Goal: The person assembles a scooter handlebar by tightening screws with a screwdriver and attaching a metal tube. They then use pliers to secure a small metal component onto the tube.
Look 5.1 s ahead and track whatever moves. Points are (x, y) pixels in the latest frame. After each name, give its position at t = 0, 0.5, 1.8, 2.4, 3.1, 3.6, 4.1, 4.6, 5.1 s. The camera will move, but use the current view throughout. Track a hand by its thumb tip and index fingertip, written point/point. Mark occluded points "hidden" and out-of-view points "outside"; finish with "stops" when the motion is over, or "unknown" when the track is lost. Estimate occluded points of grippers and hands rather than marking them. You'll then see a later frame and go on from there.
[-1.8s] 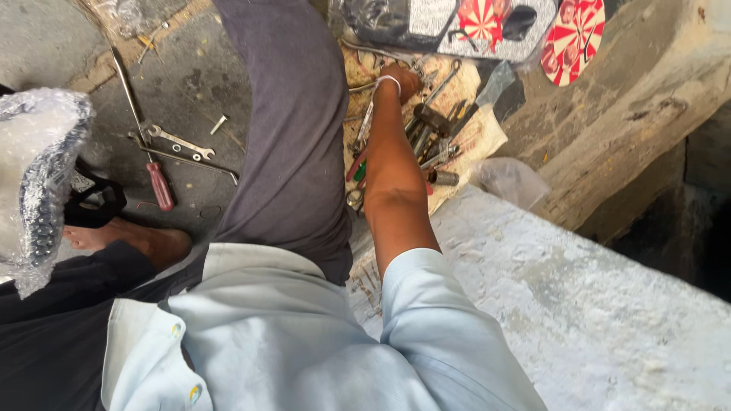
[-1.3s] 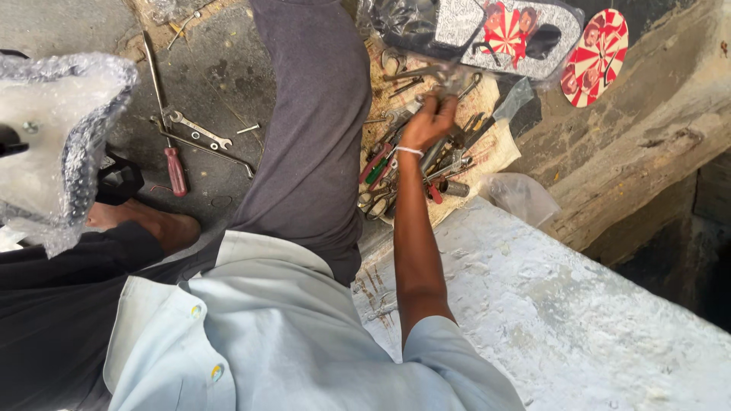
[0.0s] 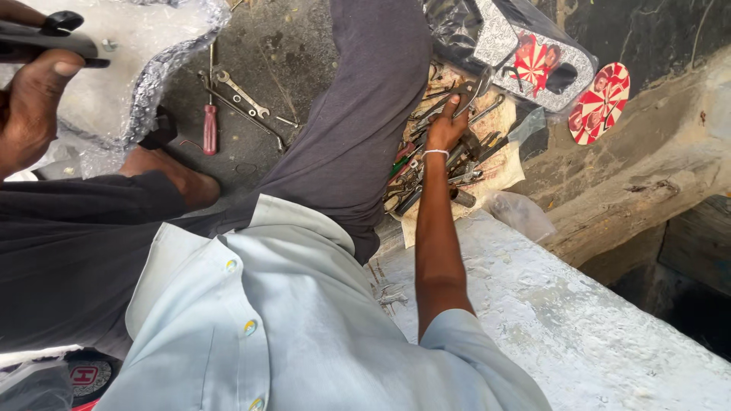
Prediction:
bubble-wrapped bicycle seat with post and backrest: (105, 63) (107, 55) (119, 99) (141, 113) (135, 107) (138, 102) (120, 78) (89, 77) (78, 97)
silver groove-joint pliers: (475, 91) (493, 82) (72, 166) (183, 183) (128, 194) (138, 183) (228, 23) outside outside
left hand: (74, 71)/(75, 58) (71, 72)/(75, 61) (156, 154)/(106, 120) (175, 178)/(159, 141) (161, 171)/(150, 141) (161, 162)/(136, 133) (98, 107)/(49, 76) (75, 121)/(17, 91) (126, 160)/(97, 122)
right hand: (456, 95)/(458, 93) (463, 86)/(468, 79) (261, 185)/(245, 180) (266, 242)/(310, 230) (261, 213)/(253, 213) (249, 224)/(290, 233) (269, 19)/(284, 28) (292, 121)/(294, 112) outside

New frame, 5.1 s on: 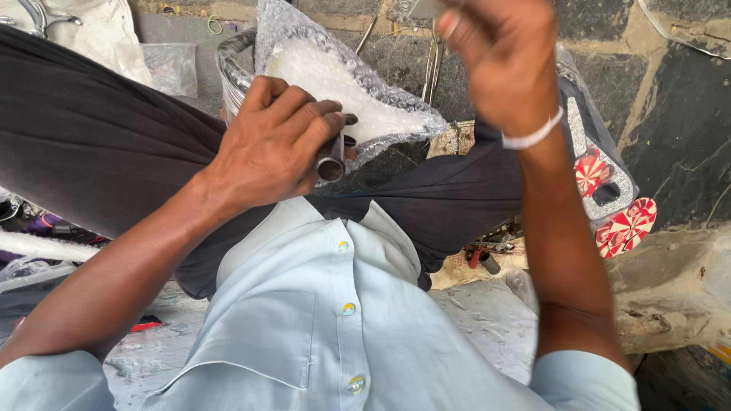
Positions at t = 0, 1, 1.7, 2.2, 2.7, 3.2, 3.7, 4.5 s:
bubble-wrapped bicycle seat with post and backrest: (326, 91) (311, 83) (313, 77) (311, 74) (310, 72) (307, 68) (306, 68) (328, 65)
silver bolt: hidden (352, 124) (349, 118) (351, 123) (351, 121) (351, 118) (353, 120) (342, 103)
left hand: (321, 148)/(336, 117) (346, 155)/(339, 125) (348, 153)/(341, 123) (354, 151)/(340, 121) (355, 147)/(341, 119) (351, 144)/(340, 116) (348, 143)/(340, 115) (344, 125)/(327, 96)
right hand: (453, 26)/(449, 32) (361, 108)/(341, 76) (360, 106)/(349, 73) (357, 98)/(349, 75) (354, 97)/(341, 63) (354, 95)/(343, 60) (352, 97)/(341, 60) (355, 129)/(358, 121)

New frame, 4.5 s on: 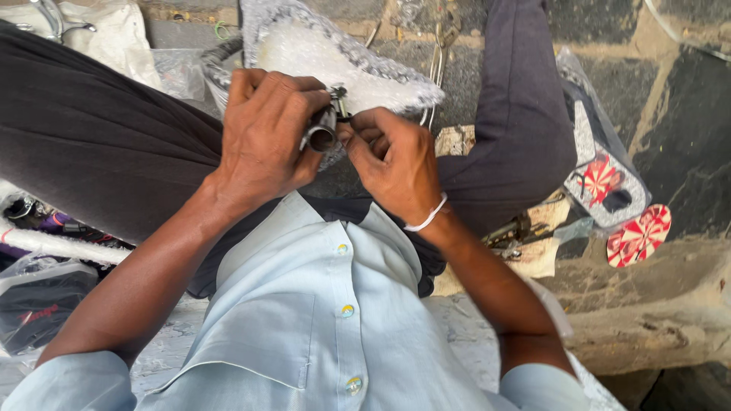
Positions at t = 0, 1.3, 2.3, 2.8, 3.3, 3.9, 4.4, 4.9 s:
bubble-wrapped bicycle seat with post and backrest: (326, 66) (326, 62) (337, 64) (295, 50) (259, 38) (236, 8) (248, 39) (245, 26)
silver bolt: (340, 104) (332, 84) (335, 87) hidden hidden hidden hidden outside
small metal washer: hidden hidden hidden (346, 108) hidden hidden outside hidden
small hex nut: hidden hidden hidden (353, 122) hidden hidden hidden outside
left hand: (341, 127)/(323, 97) (337, 109)/(314, 80) (338, 104)/(317, 68) unknown
right hand: (353, 131)/(356, 123) (363, 83)/(360, 69) (338, 108)/(345, 110) (368, 122)/(361, 101) (365, 121)/(356, 108) (361, 96)/(365, 92) outside outside

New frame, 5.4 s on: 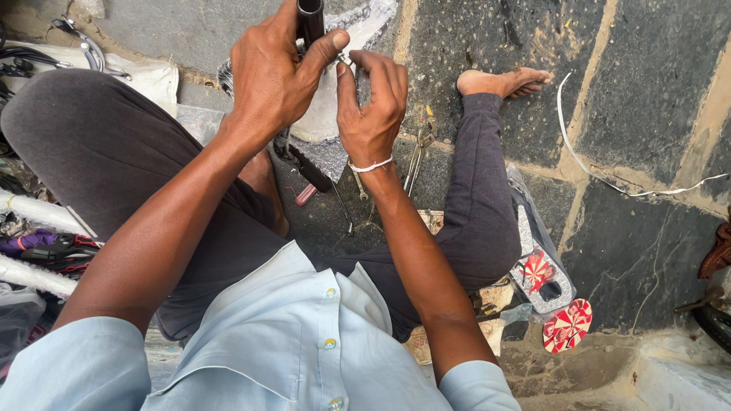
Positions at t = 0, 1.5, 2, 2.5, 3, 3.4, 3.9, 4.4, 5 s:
bubble-wrapped bicycle seat with post and backrest: (322, 103) (328, 108) (327, 106) (332, 109) (323, 96) (314, 86) (316, 91) (320, 99) (324, 114)
long offset ring spanner: (343, 205) (343, 205) (343, 205) (343, 205) (343, 205) (343, 205) (343, 205) (343, 205) (452, 89)
left hand: (345, 41)/(318, 28) (349, 48)/(322, 32) (344, 43)/(317, 26) (348, 45)/(319, 29) (334, 30)/(311, 23) (332, 29)/(317, 27) (338, 32)/(317, 38) (328, 39)/(313, 47) (351, 70)/(329, 64)
right hand: (343, 70)/(351, 58) (358, 87)/(368, 62) (352, 77)/(364, 43) (356, 50)/(362, 51) (399, 30)/(398, 25) (382, 33)/(367, 18) (386, 35)/(364, 27) (386, 75)/(368, 83) (447, 106)/(439, 102)

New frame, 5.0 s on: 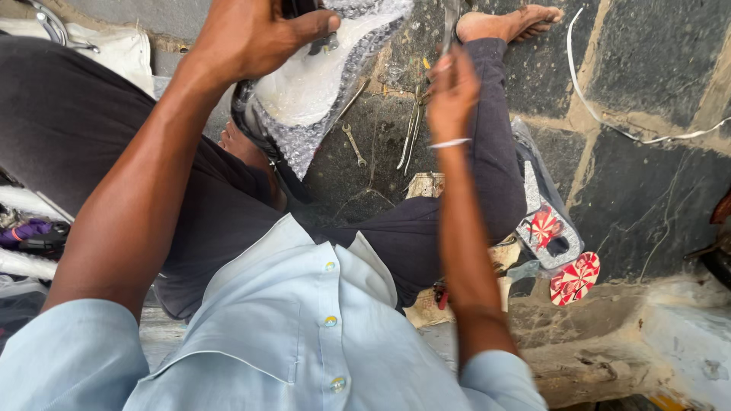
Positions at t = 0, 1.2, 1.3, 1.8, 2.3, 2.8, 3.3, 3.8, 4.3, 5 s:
bubble-wrapped bicycle seat with post and backrest: (308, 80) (328, 106) (331, 105) (329, 110) (326, 114) (327, 110) (329, 110) (333, 112) (327, 99) outside
long offset ring spanner: (447, 40) (405, 55) (412, 90) (410, 56) (385, 52) (458, 30) (454, 52) (436, 74) (415, 91) (456, 100)
left hand: (332, 27)/(307, 22) (361, 52)/(325, 46) (362, 48)/(323, 48) (361, 55)/(324, 54) (361, 58)/(328, 55) (362, 54)/(327, 55) (361, 56)/(324, 57) (365, 59)/(329, 56) (359, 48)/(323, 48) outside
right hand: (443, 61)/(435, 58) (394, 78)/(406, 60) (386, 86)/(388, 88) (388, 72)/(406, 60) (406, 83)/(406, 56) (395, 88)/(405, 71) (391, 96)/(410, 80) (387, 88)/(404, 81) (384, 81)/(384, 82) (377, 143)/(374, 148)

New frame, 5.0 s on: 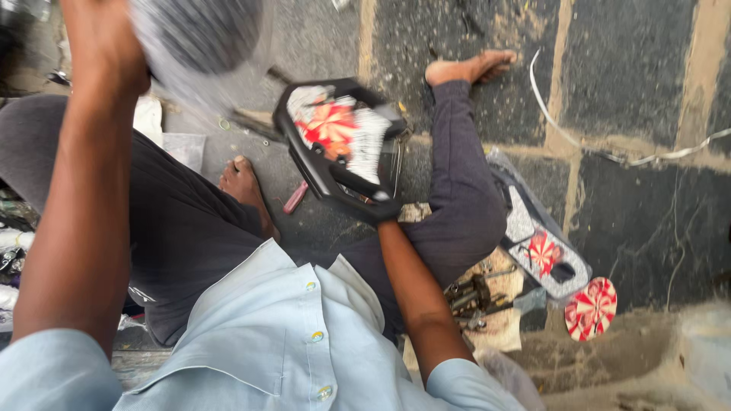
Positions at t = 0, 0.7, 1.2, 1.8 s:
bubble-wrapped bicycle seat with post and backrest: (217, 46) (337, 141) (339, 139) (269, 89)
long offset ring spanner: (404, 116) (435, 120) (427, 99) hidden
left hand: (157, 47)/(155, 9) (307, 140)/(314, 126) (318, 133)/(323, 124) (249, 67)/(250, 63)
right hand: (365, 176)/(362, 181) (424, 116)/(409, 125) (414, 98)/(409, 130) (397, 151)/(392, 156)

